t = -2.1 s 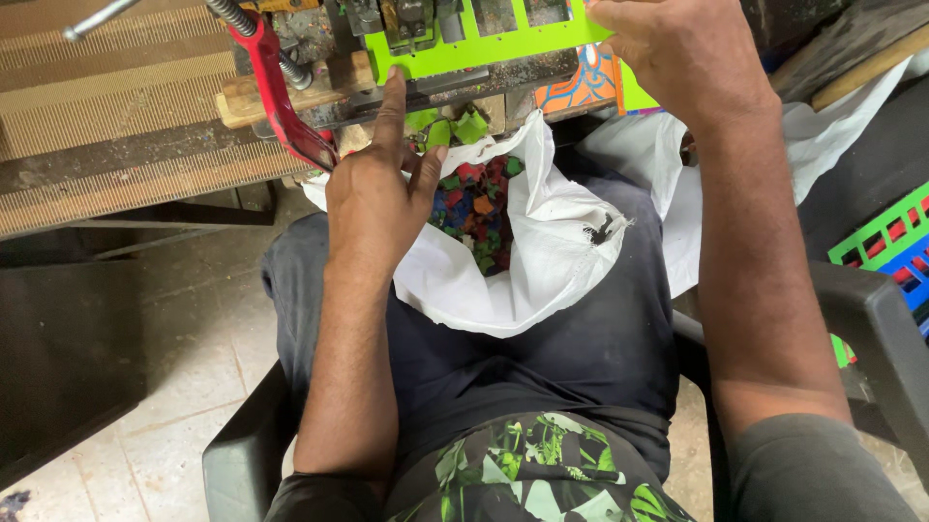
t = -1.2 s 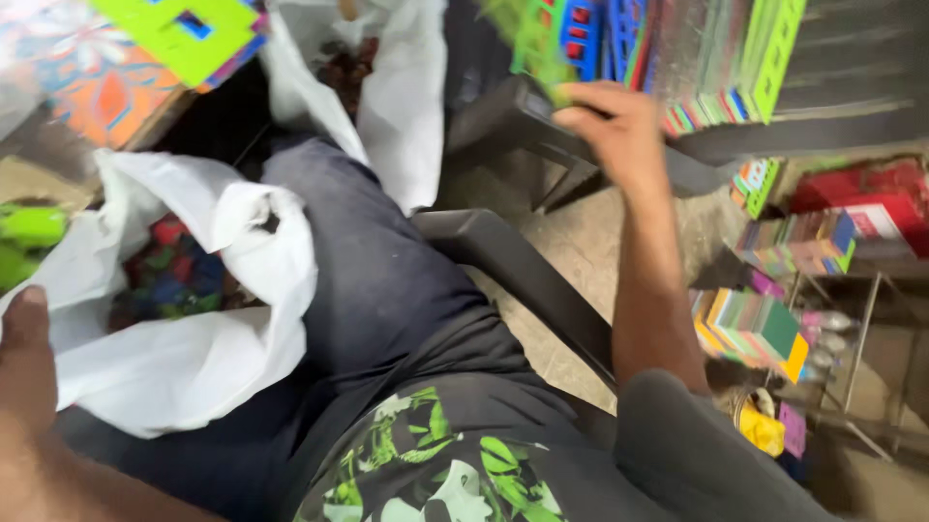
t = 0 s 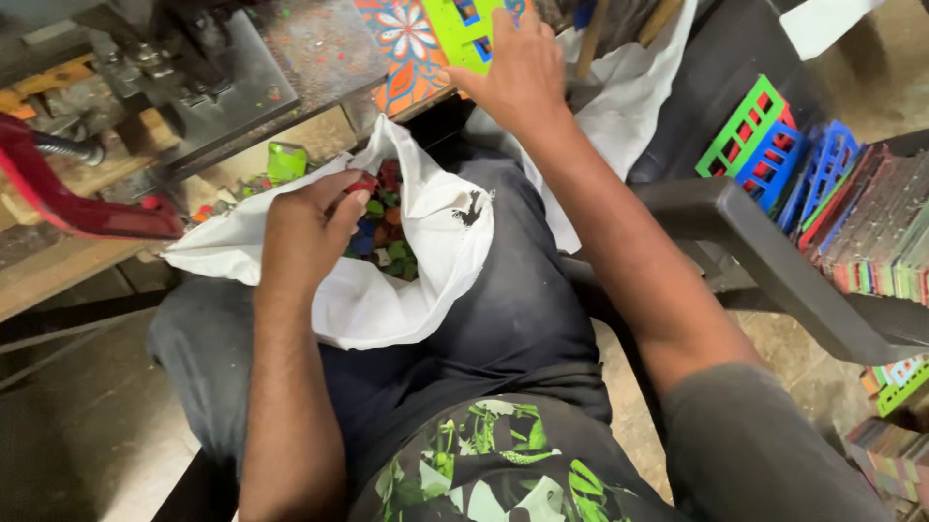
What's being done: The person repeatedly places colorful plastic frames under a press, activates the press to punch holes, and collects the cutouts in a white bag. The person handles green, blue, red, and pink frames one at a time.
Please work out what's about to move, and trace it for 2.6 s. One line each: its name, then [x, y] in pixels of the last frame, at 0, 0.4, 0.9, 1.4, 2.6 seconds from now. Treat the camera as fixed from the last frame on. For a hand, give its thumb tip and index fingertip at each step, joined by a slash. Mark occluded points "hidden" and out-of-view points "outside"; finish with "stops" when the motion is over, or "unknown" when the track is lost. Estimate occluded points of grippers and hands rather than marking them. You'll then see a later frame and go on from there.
lime green plastic frame: [469, 26] [479, 21] [368, 46] [308, 42] [285, 58]
left hand: [363, 195]/[355, 175] [361, 187]/[349, 156] [316, 154]/[271, 104] [285, 162]/[217, 109] [274, 173]/[191, 119]
right hand: [453, 74]/[501, 17] [504, 45]/[529, 9] [489, 92]/[481, 58] [426, 34]/[425, 12] [410, 44]/[419, 25]

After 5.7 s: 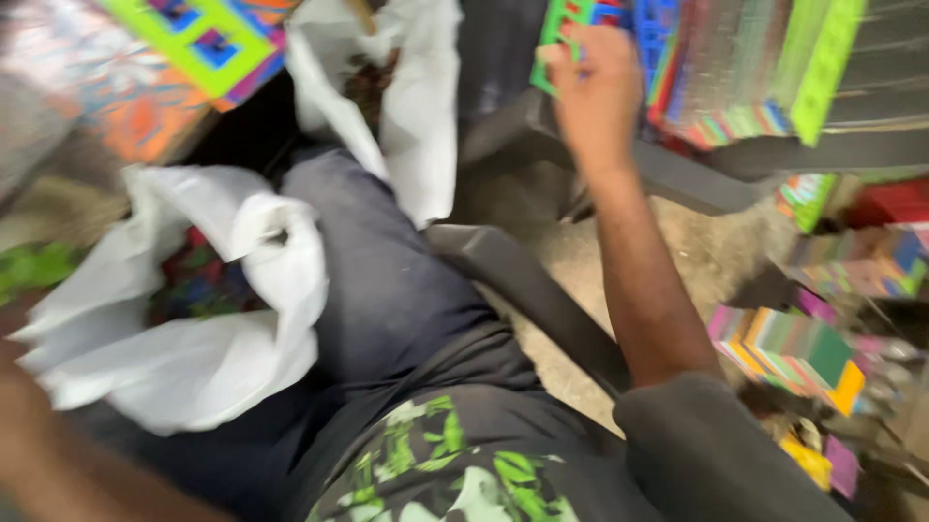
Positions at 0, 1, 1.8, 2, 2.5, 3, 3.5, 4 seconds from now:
lime green plastic frame: [189, 32] [180, 0] outside outside outside outside outside outside
left hand: [19, 314]/outside [52, 283]/outside [21, 260]/outside [3, 281]/outside [5, 285]/outside [9, 285]/outside stops
right hand: [555, 55]/[570, 40] [314, 86]/[285, 40] [148, 7]/[147, 3] [80, 51]/[62, 31] [102, 49]/[133, 48] [97, 44]/[154, 50] [89, 60]/[87, 24] [102, 70]/[80, 42]

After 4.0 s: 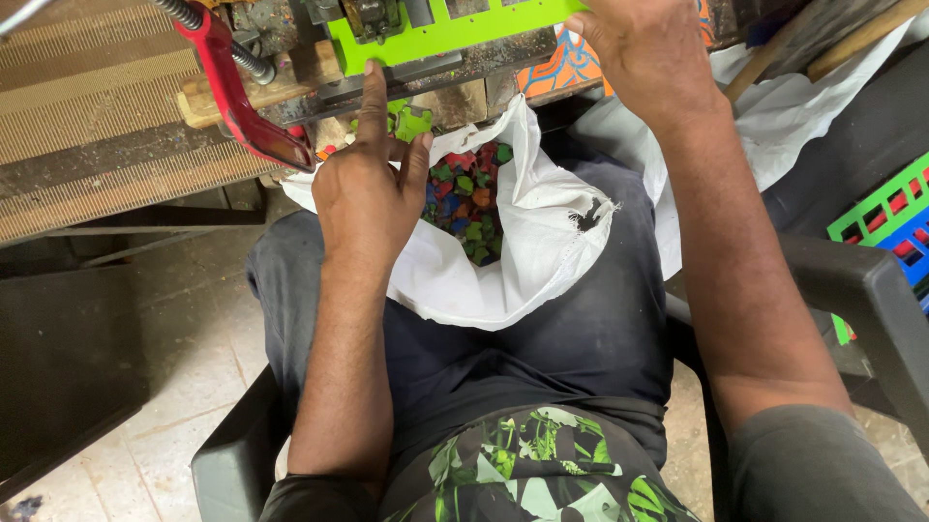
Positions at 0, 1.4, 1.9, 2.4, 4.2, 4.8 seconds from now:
lime green plastic frame: [464, 20] outside outside outside hidden hidden
blue plastic frame: [633, 54] [633, 54] [633, 54] [633, 54] [481, 14] [443, 14]
right hand: [579, 35]/[588, 11] [876, 268]/[892, 257] outside [793, 210]/[826, 201] [638, 3]/[659, 7] [579, 11]/[604, 27]

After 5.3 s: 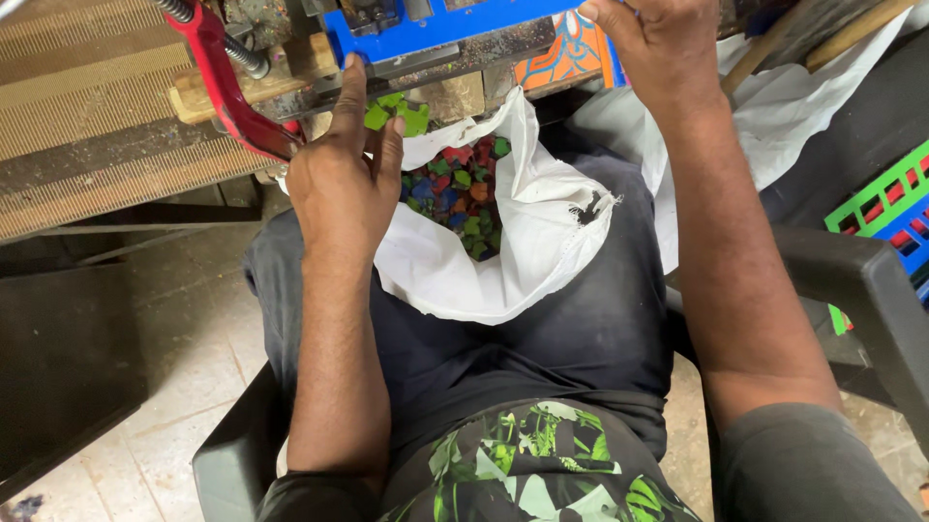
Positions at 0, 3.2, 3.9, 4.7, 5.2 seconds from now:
blue plastic frame: [457, 19] outside hidden hidden hidden
blue plastic frame: [617, 67] [617, 67] outside [536, 30] outside
right hand: [594, 9]/[618, 19] [853, 195]/[887, 190] [637, 41]/[659, 36] [650, 94]/[656, 55] outside

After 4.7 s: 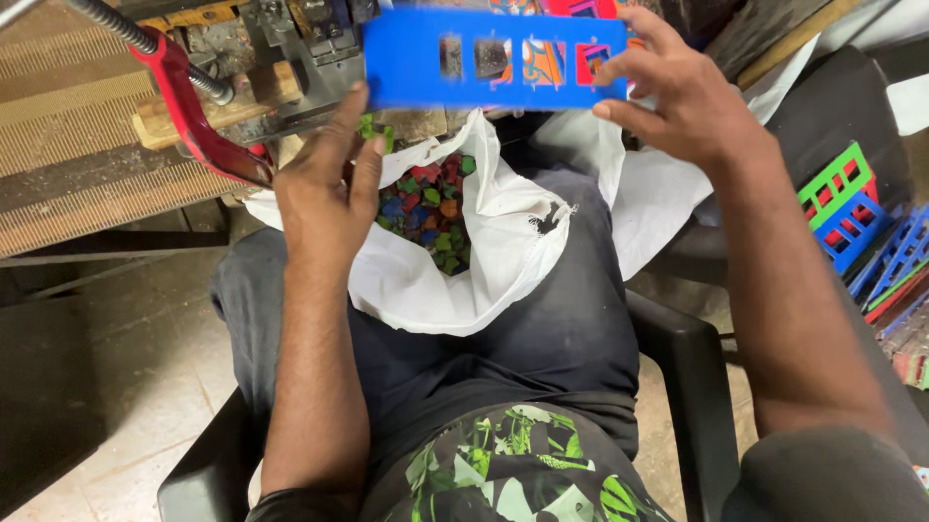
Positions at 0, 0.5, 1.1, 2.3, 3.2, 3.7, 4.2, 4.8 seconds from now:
blue plastic frame: [493, 59] [478, 22] [414, 36] [422, 17] [421, 14] [534, 97] [580, 172] [473, 310]
left hand: [379, 138]/[353, 86] [391, 144]/[362, 84] [382, 141]/[360, 91] [403, 145]/[386, 103] [387, 132]/[366, 95] [457, 149]/[457, 123] [472, 167]/[486, 143] [352, 229]/[391, 222]
right hand: [600, 116]/[602, 81] [623, 15]/[626, 18] [542, 24]/[542, 10] [544, 34]/[538, 5] [544, 31]/[535, 2] [649, 122]/[647, 97] [668, 218]/[683, 192] [536, 333]/[527, 332]

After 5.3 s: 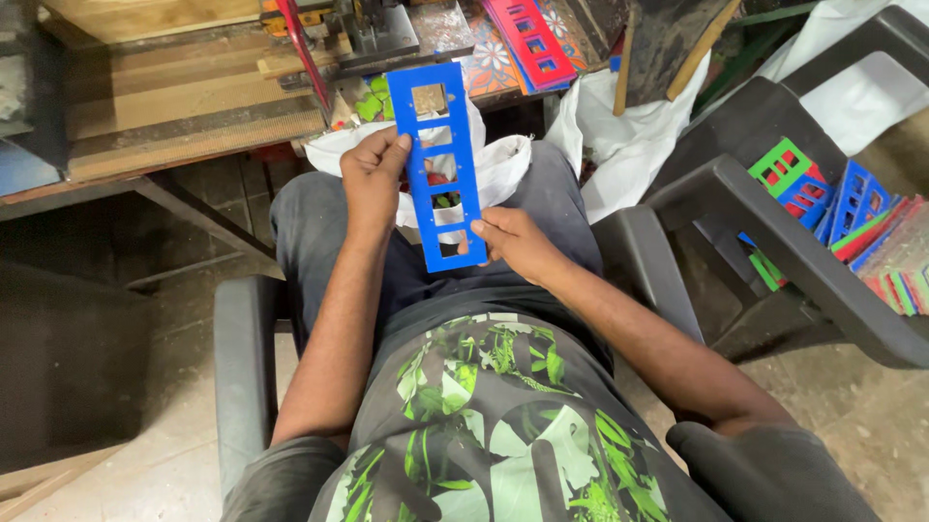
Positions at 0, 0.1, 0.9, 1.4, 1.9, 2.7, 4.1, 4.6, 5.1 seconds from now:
blue plastic frame: [438, 167] [437, 168] [485, 209] [440, 170] [443, 153] [535, 202] hidden outside hidden
left hand: [405, 137]/[418, 136] [405, 137]/[418, 135] [470, 175]/[478, 170] [406, 148]/[414, 145] [405, 147]/[407, 139] [458, 166]/[453, 144] [419, 193]/[406, 180] [408, 199]/[396, 186] [410, 198]/[397, 184]
right hand: [475, 225]/[466, 236] [475, 225]/[464, 236] [538, 148]/[523, 170] [524, 180]/[516, 171] [484, 230]/[515, 163] [590, 245]/[600, 178] unknown

